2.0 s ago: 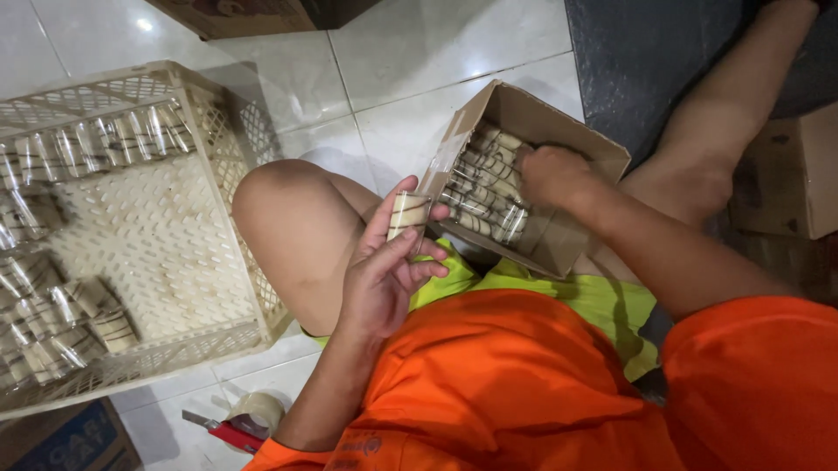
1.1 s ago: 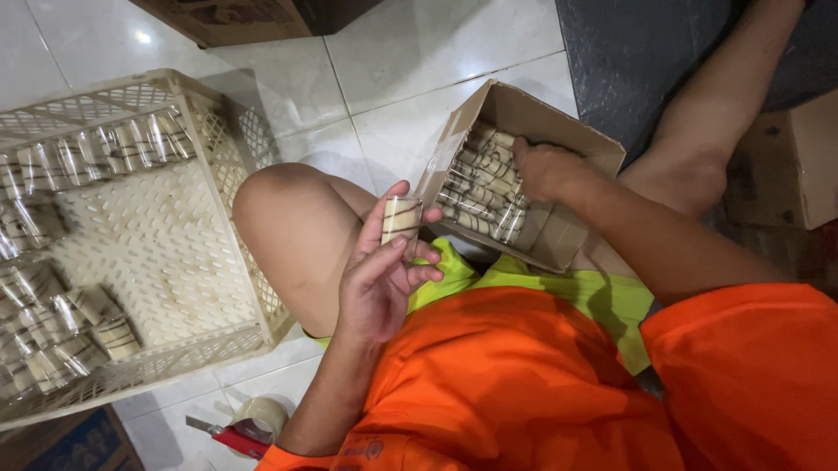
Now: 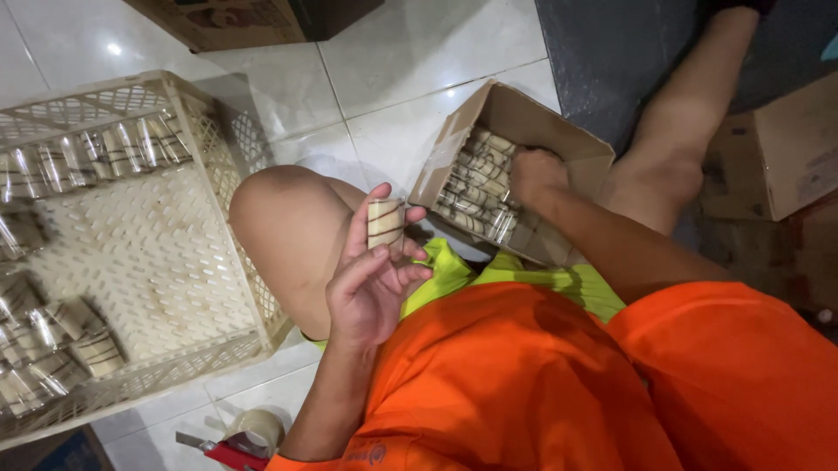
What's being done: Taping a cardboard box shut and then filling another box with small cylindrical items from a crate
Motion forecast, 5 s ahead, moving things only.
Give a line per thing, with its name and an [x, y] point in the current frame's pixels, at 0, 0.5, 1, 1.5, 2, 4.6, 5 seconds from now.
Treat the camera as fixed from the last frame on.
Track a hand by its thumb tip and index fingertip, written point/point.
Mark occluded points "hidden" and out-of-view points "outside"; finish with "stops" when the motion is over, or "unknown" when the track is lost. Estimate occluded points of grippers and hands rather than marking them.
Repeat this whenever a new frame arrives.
small open cardboard box: [511, 175] [525, 174] [536, 175] [541, 176] [538, 176] [547, 181] [547, 181]
striped wrapped cylinder: [385, 224] [389, 224] [398, 227] [403, 228] [402, 230] [556, 221] [552, 222]
bunch of striped wrapped cylinders: hidden hidden hidden hidden hidden [438, 247] [517, 242]
left hand: [384, 250]/[383, 191] [388, 252]/[389, 191] [396, 256]/[397, 193] [400, 257]/[402, 194] [399, 258]/[401, 195] [415, 285]/[454, 213] [518, 273]/[528, 206]
right hand: [520, 174]/[528, 172] [527, 183]/[536, 188] [540, 187]/[548, 188] [541, 190]/[551, 190] [543, 184]/[553, 190] [541, 222]/[535, 169] [528, 252]/[530, 178]

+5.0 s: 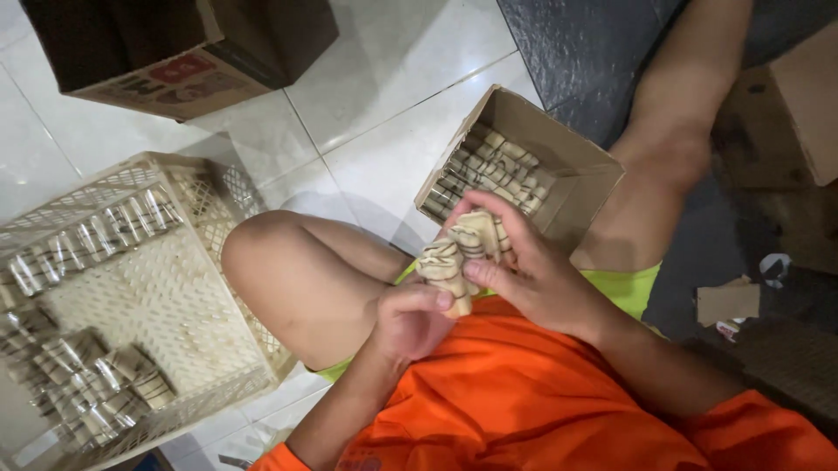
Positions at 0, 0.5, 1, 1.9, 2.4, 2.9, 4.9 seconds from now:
bunch of striped wrapped cylinders: [445, 268] [441, 282] [391, 252] [386, 260] [391, 254] [436, 249] hidden
bunch of striped wrapped cylinders: [141, 216] [141, 216] [141, 216] [141, 216] [141, 216] [141, 216] [171, 194]
left hand: [441, 302]/[460, 227] [469, 332]/[448, 203] [404, 257]/[395, 208] [400, 266]/[394, 214] [412, 261]/[401, 209] [422, 262]/[393, 184] [199, 190]/[172, 171]
right hand: [468, 273]/[469, 194] [454, 287]/[458, 208] [475, 217]/[472, 175] [463, 207]/[464, 172] [488, 191]/[481, 161] [449, 274]/[441, 225] [517, 189]/[529, 139]

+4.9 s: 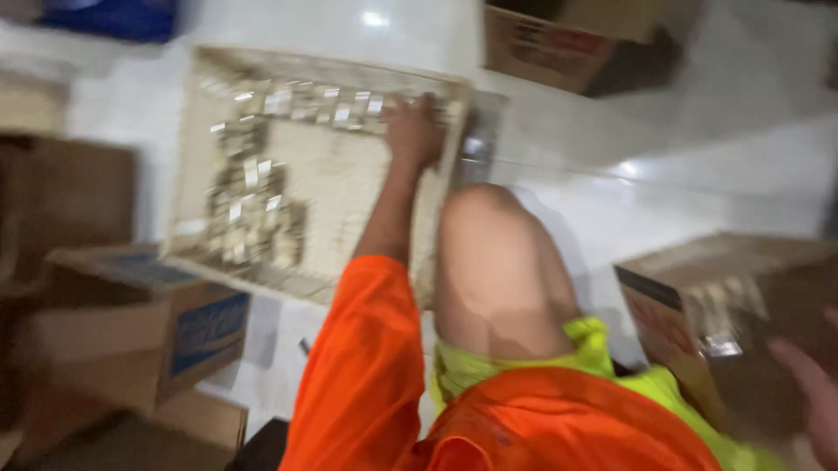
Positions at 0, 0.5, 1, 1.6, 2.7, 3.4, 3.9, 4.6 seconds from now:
bunch of striped wrapped cylinders: [409, 113] [424, 124] [450, 192] [822, 384] [694, 329] [684, 331] [679, 325] [675, 326]
left hand: [439, 127]/[429, 98] [432, 159]/[442, 139] [390, 213]/[390, 173] [724, 419]/[769, 334] [674, 337]/[681, 290] [658, 334]/[672, 291] [645, 326]/[663, 284] [637, 323]/[656, 283]
right hand: [777, 345]/[826, 312] [823, 373]/outside outside [703, 384]/[758, 325] [732, 281]/[758, 283] [755, 262]/[734, 283] [716, 285]/[721, 281] [735, 279]/[728, 280]

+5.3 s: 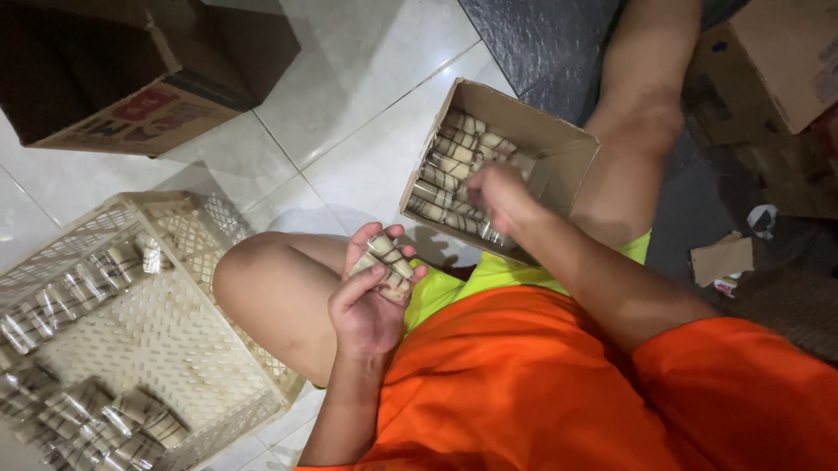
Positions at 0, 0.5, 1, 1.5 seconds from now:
right hand: [469, 182]/[471, 177] [449, 197]/[451, 200] [460, 199]/[460, 198] [461, 192]/[452, 182]

